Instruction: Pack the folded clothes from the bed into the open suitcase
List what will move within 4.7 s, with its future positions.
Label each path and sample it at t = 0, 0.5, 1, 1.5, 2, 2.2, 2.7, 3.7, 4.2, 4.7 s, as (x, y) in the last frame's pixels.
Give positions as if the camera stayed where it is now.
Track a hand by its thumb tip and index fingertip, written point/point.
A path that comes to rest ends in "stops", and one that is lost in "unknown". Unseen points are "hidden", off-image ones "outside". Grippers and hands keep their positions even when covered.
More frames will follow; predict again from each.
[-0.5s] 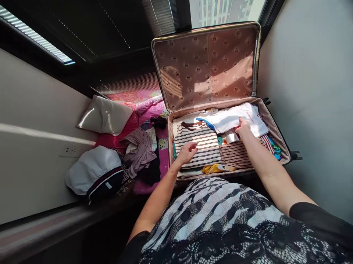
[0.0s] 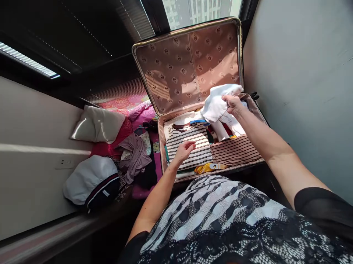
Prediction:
white shirt with blue trim: (222, 105) (251, 99) (236, 119) stops
white shirt with dark stripes and brown collar: (190, 145) (190, 145) (190, 145) (189, 145) (189, 145) (189, 145) (187, 145) (189, 157) (186, 155) (193, 131)
left hand: (197, 145)/(196, 144) (196, 147)/(195, 147) (191, 150)/(190, 148) (181, 156)/(170, 152) (180, 160)/(176, 158) (179, 159)/(173, 157) (181, 167)/(185, 153) (177, 183)/(183, 177) (171, 168)/(174, 165) (184, 141)/(182, 130)
right hand: (220, 92)/(220, 92) (254, 88)/(251, 88) (244, 95)/(248, 100) (205, 151)/(206, 149) (205, 165)/(198, 155) (204, 163)/(197, 155) (205, 158)/(200, 155) (211, 166)/(205, 168) (211, 153)/(205, 154) (200, 127)/(200, 122)

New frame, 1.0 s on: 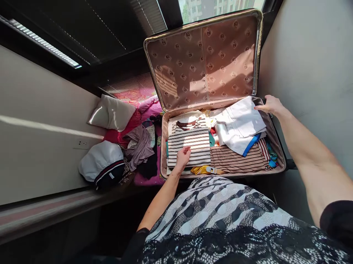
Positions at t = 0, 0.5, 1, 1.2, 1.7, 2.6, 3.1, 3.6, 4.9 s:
white shirt with dark stripes and brown collar: (189, 145) (190, 144) (189, 144) (189, 144) (187, 144) (185, 157) (181, 156) (195, 131) (195, 150)
left hand: (191, 150)/(190, 148) (180, 153)/(171, 148) (179, 157)/(176, 154) (178, 156)/(173, 153) (178, 164)/(185, 151) (172, 179)/(178, 175) (167, 164)/(171, 162) (185, 140)/(185, 128) (180, 149)/(173, 138)
right hand: (254, 99)/(260, 105) (204, 152)/(206, 151) (203, 166)/(197, 155) (202, 164)/(196, 155) (203, 160)/(199, 155) (206, 170)/(200, 171) (207, 158)/(201, 157) (202, 128)/(203, 122) (208, 142)/(213, 138)

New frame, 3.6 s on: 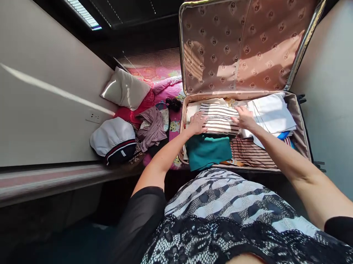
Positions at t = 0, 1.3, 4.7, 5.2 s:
white shirt with dark stripes and brown collar: (219, 119) (214, 139) (214, 149) (213, 150)
left hand: (205, 127)/(206, 115) (198, 136)/(191, 124) (197, 179)/(205, 171) unknown
right hand: (228, 117)/(228, 111) (227, 133)/(233, 129) (247, 181)/(238, 175) (254, 180)/(245, 190)

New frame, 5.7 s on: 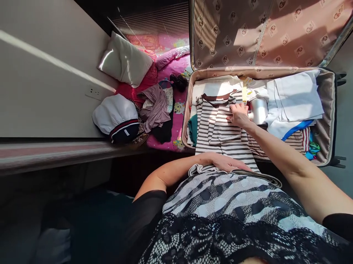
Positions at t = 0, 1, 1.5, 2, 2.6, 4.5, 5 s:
white shirt with dark stripes and brown collar: (222, 136) (219, 131) (218, 126) (214, 125) (219, 128) (221, 117) (221, 118)
left hand: (245, 178)/(250, 180) (240, 172)/(250, 172) (240, 173)/(249, 175) (220, 163)/(229, 170) (199, 170)/(213, 150) (201, 103)/(205, 110) (202, 107)/(195, 102)

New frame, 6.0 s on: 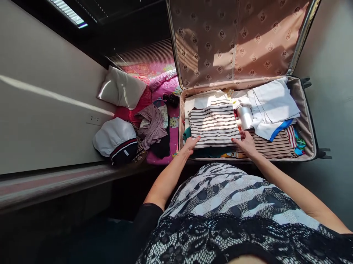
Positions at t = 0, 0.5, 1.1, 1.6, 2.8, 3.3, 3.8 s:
white shirt with dark stripes and brown collar: (214, 126) (215, 128) (197, 111) (138, 114) (149, 116) stops
teal garment: (210, 152) (210, 152) (210, 152) (210, 152) (212, 142) (211, 142) (207, 105)
left hand: (205, 137)/(201, 136) (206, 141)/(202, 140) (173, 133)/(176, 124) (130, 128)/(125, 123) (200, 146)/(204, 140) unknown
right hand: (230, 140)/(237, 135) (233, 140)/(235, 140) (211, 119)/(210, 103) (152, 129)/(159, 123) (221, 134)/(216, 122) (224, 132)/(224, 128) (219, 105)/(220, 95)

